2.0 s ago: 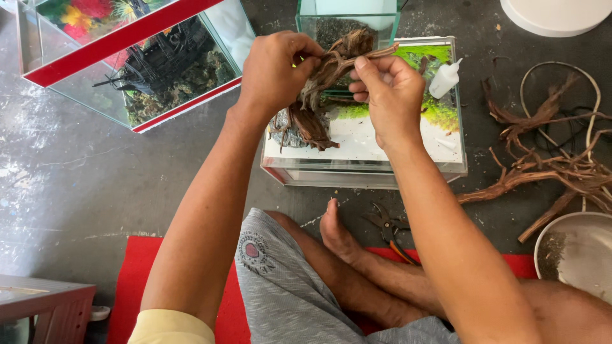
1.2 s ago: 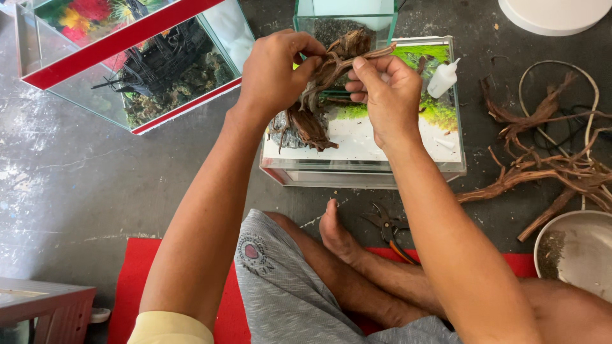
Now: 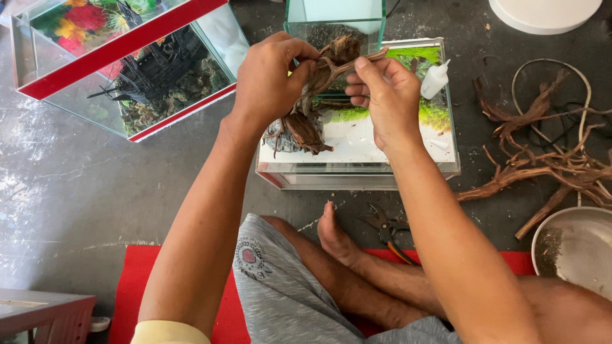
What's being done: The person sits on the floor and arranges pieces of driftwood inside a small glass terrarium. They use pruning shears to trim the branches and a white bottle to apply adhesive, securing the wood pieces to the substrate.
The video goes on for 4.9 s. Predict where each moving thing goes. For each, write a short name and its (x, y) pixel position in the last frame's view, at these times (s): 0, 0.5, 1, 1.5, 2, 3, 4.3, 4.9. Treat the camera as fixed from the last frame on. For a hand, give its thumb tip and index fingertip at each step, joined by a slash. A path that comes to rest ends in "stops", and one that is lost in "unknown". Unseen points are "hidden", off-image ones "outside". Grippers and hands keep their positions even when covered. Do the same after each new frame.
thin driftwood twig: (354, 63) (387, 129) (382, 196) (365, 211) (366, 203) (444, 185) (412, 192) (427, 191)
orange and black pruning shears: (386, 233) (386, 233) (386, 233) (390, 235) (465, 242) (461, 233) (435, 241) (432, 240)
left hand: (309, 64)/(317, 59) (354, 119)/(355, 126) (359, 210)/(367, 218) (345, 218)/(354, 233) (336, 202)/(344, 221) (446, 205)/(423, 216) (396, 218)/(395, 212) (417, 230)/(416, 229)
right hand: (360, 61)/(361, 72) (399, 102)/(396, 102) (405, 189)/(399, 192) (393, 257)/(401, 221) (463, 261)/(460, 224) (463, 253)/(480, 210) (422, 255)/(451, 221) (425, 262)/(447, 230)

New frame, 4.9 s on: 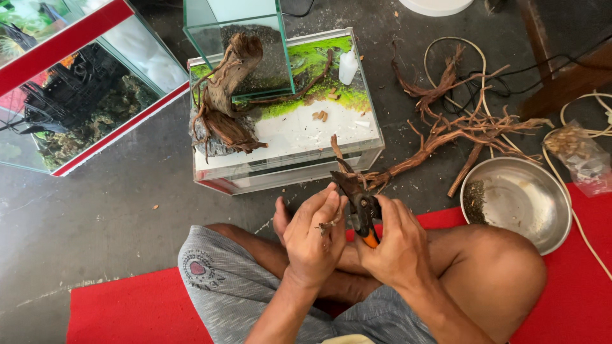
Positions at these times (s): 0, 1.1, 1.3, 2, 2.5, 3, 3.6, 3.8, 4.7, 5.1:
thin driftwood twig: (341, 164) (352, 152) (326, 151) (357, 167) (355, 161) (354, 160) (358, 164) (364, 166) (341, 154) (332, 121)
orange and black pruning shears: (362, 210) (374, 224) (370, 228) (369, 217) (375, 210) (372, 210) (381, 209) (385, 207) (393, 199) (365, 207)
left hand: (340, 202)/(338, 201) (332, 197)/(333, 216) (322, 185)/(330, 212) (342, 196)/(338, 228) (342, 195)/(351, 234) (342, 196)/(353, 237) (345, 190)/(348, 233) (348, 193)/(341, 233) (313, 181)/(313, 222) (313, 151)/(301, 161)
right hand: (361, 232)/(374, 198) (360, 248)/(354, 220) (364, 245)/(373, 203) (370, 232)/(383, 191) (373, 219)/(385, 183) (370, 214)/(381, 186) (370, 213)/(389, 188) (381, 208)/(395, 184) (385, 213)/(398, 178) (360, 220)/(367, 199)

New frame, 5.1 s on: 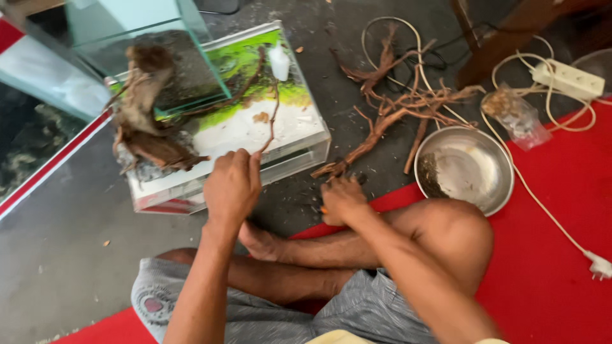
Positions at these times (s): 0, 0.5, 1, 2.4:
thin driftwood twig: (273, 119) (282, 131) (276, 130) (272, 134)
orange and black pruning shears: (325, 199) (308, 200) (303, 204) (303, 204)
long forked driftwood branch: (402, 107) (402, 107) (398, 110) (381, 117)
left hand: (256, 155)/(247, 166) (256, 144)/(244, 150) (253, 144)/(238, 137) (283, 218)/(275, 203)
right hand: (322, 213)/(327, 190) (295, 219)/(303, 191) (341, 163)/(338, 162) (300, 198)/(306, 191)

